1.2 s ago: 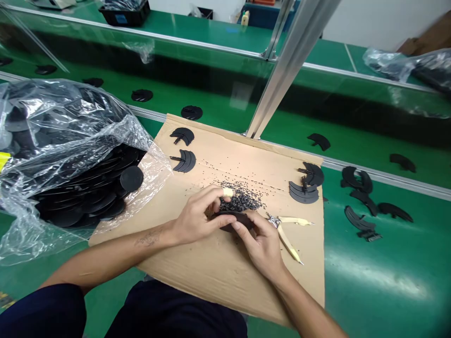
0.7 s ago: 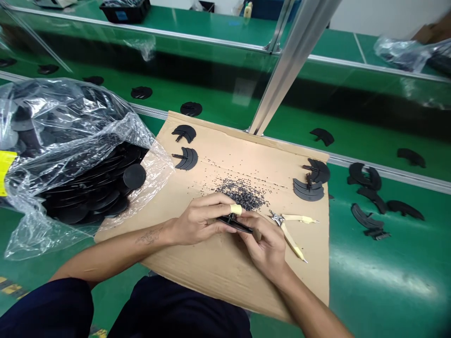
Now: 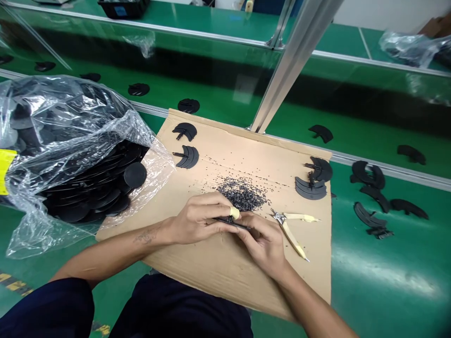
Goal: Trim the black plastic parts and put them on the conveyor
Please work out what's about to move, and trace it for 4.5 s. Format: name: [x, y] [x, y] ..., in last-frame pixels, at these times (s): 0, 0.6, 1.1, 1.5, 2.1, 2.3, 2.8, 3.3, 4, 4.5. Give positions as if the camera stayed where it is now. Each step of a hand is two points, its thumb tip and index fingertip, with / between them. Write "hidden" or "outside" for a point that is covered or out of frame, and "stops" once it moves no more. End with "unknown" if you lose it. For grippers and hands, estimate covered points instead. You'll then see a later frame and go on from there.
black plastic part: [231, 223] [224, 203] [222, 205] [227, 207] [228, 211] [226, 212] [237, 204] [236, 209] [236, 220] [236, 219]
yellow-handled cutting pliers: [291, 226] [290, 229] [266, 209] [255, 216] [259, 219] [258, 214] [262, 225] [268, 233] [263, 220] [263, 219]
left hand: [238, 231]/[242, 217] [232, 207]/[234, 195] [231, 207]/[234, 196] [233, 210]/[235, 201] [236, 217]/[237, 207] [237, 217]/[240, 207] [231, 204]/[231, 195] [226, 205]/[238, 200] [224, 210]/[240, 207] [226, 211]/[240, 208]
right hand: [236, 224]/[231, 225] [278, 229]/[288, 203] [264, 212]/[261, 191] [249, 219]/[248, 200] [250, 218]/[251, 206] [250, 214]/[253, 200] [251, 224]/[249, 213] [252, 233]/[253, 213] [256, 221]/[257, 202] [256, 219]/[256, 201]

